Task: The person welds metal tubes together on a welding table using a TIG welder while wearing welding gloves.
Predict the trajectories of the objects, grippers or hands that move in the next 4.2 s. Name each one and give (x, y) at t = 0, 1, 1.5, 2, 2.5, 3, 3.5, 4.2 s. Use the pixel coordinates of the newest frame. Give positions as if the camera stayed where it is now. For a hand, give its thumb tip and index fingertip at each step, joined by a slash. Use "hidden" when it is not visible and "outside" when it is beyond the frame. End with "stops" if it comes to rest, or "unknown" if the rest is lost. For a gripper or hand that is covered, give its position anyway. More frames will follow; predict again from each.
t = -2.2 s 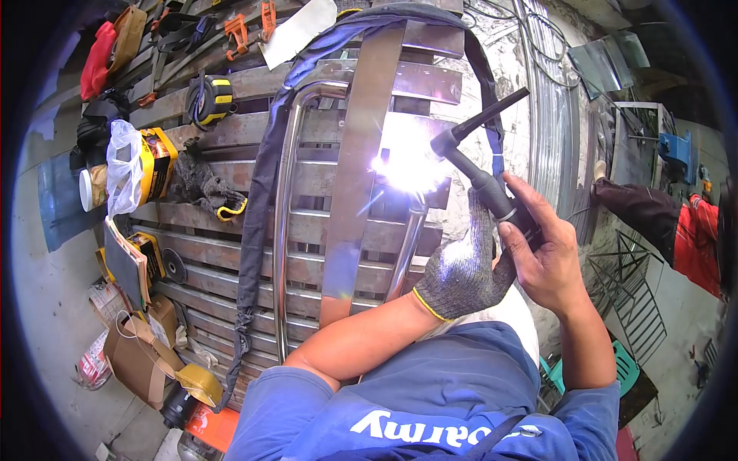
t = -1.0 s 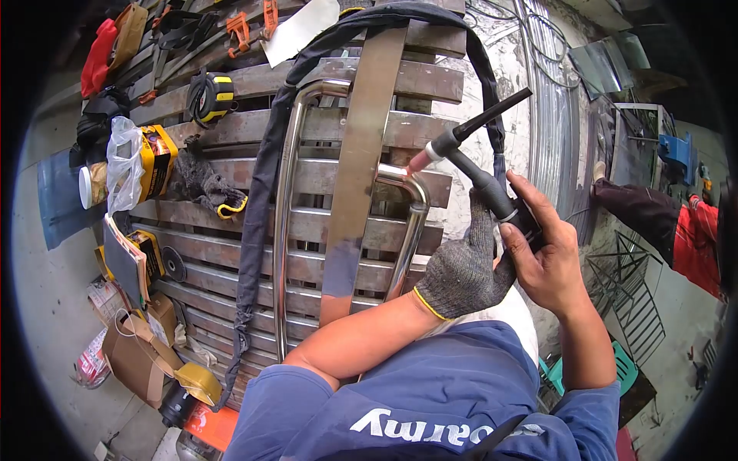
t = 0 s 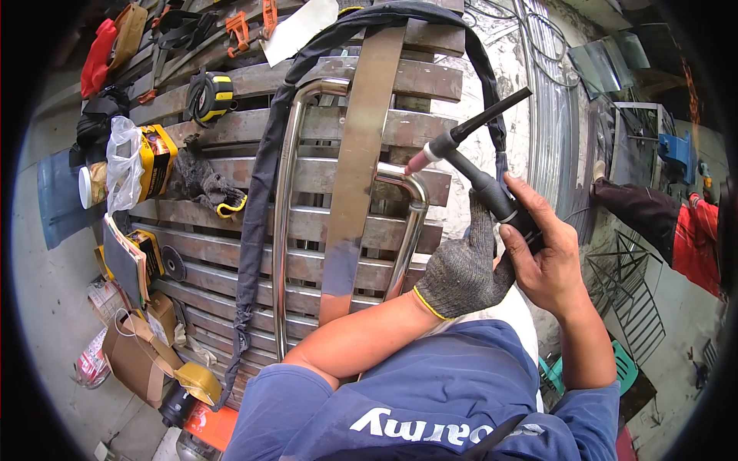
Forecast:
left hand: (504, 259)/(493, 218) (504, 239)/(527, 215) (512, 240)/(528, 225) (512, 222)/(519, 236) (510, 224)/(517, 226) stops
right hand: (507, 230)/(511, 177) (511, 239)/(532, 189) (509, 240)/(521, 188) (508, 236)/(520, 185) (505, 236)/(517, 188) (503, 237)/(517, 189) (505, 238)/(516, 189) (503, 239)/(511, 190)

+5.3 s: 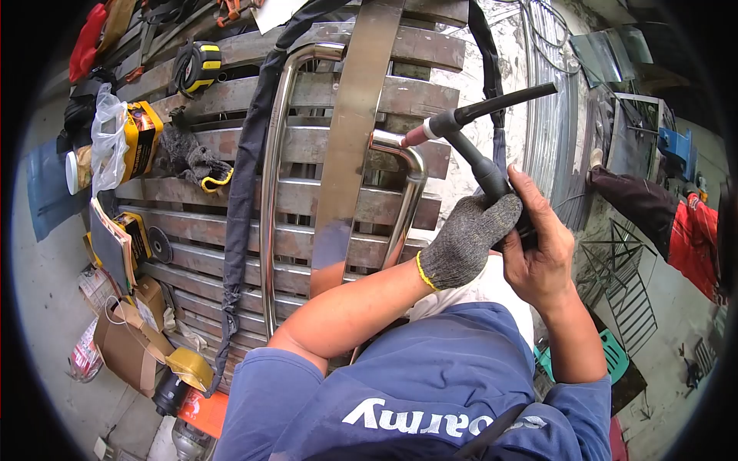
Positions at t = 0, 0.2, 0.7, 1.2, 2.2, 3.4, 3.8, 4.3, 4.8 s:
TIG welding torch: (470, 154) (470, 154) (469, 156) (469, 156) (466, 158) (579, 104) (711, 179) hidden (681, 134)
steel tube with short elbow end: (402, 222) (402, 222) (402, 222) (402, 222) (402, 222) (402, 222) (388, 258) (358, 376) (350, 245)
left hand: (514, 202)/(523, 211) (513, 201)/(523, 212) (513, 201)/(525, 214) (513, 207)/(524, 215) (512, 219)/(520, 221) (430, 258)/(409, 247) (405, 288)/(379, 285) (418, 398)/(382, 397) (382, 259)/(346, 271)
right hand: (507, 218)/(516, 167) (507, 218)/(518, 166) (508, 225)/(514, 169) (507, 224)/(516, 170) (506, 229)/(511, 173) (590, 167)/(613, 115) unknown

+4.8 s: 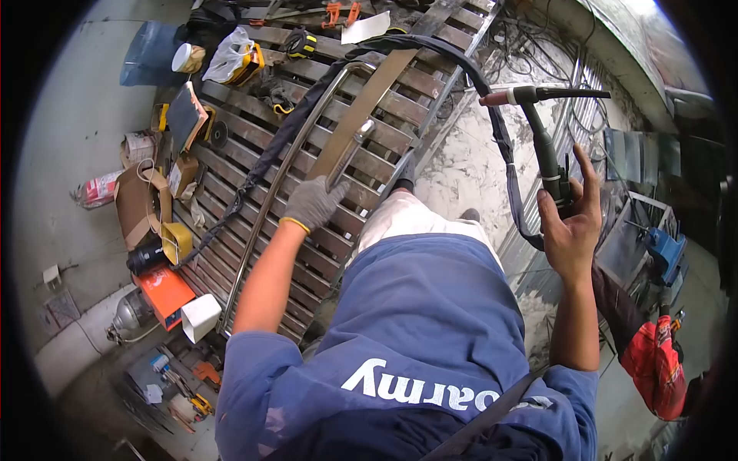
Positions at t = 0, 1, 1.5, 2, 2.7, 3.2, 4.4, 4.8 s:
TIG welding torch: (539, 134) (447, 129) (426, 126) (417, 129) stops
left hand: (348, 186)/(326, 190) (333, 179)/(313, 176) (407, 156)/(416, 151) (420, 171)/(427, 150) (424, 154)/(426, 148) (416, 164)/(431, 148) (423, 153)/(427, 151) (422, 154)/(424, 153)
right hand: (545, 195)/(579, 145) (458, 173)/(479, 134) (440, 163)/(452, 136) (430, 155)/(438, 134) (429, 153)/(436, 132) (429, 155)/(436, 133) (429, 161)/(440, 137) (428, 162)/(440, 136)

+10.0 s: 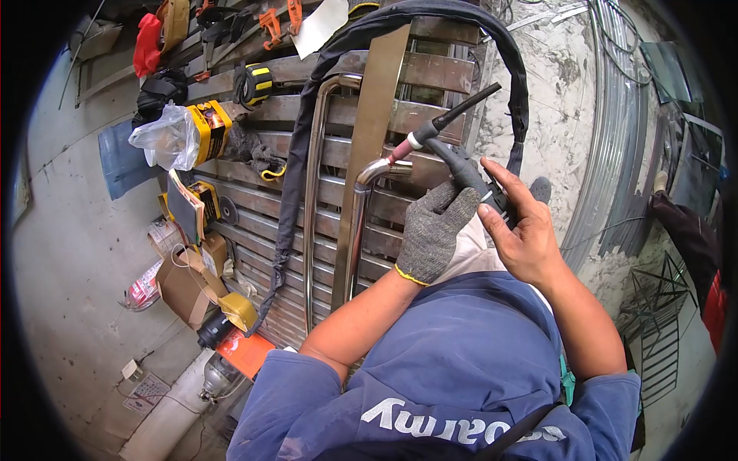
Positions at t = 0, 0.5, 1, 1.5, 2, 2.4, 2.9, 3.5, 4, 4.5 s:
left hand: (472, 198)/(473, 184) (473, 197)/(473, 183) (473, 201)/(473, 189) (469, 213)/(468, 196) stops
right hand: (482, 207)/(486, 160) (482, 208)/(486, 162) (482, 212)/(485, 164) (481, 221)/(493, 172) (478, 219)/(489, 173) (479, 220)/(487, 174) stops

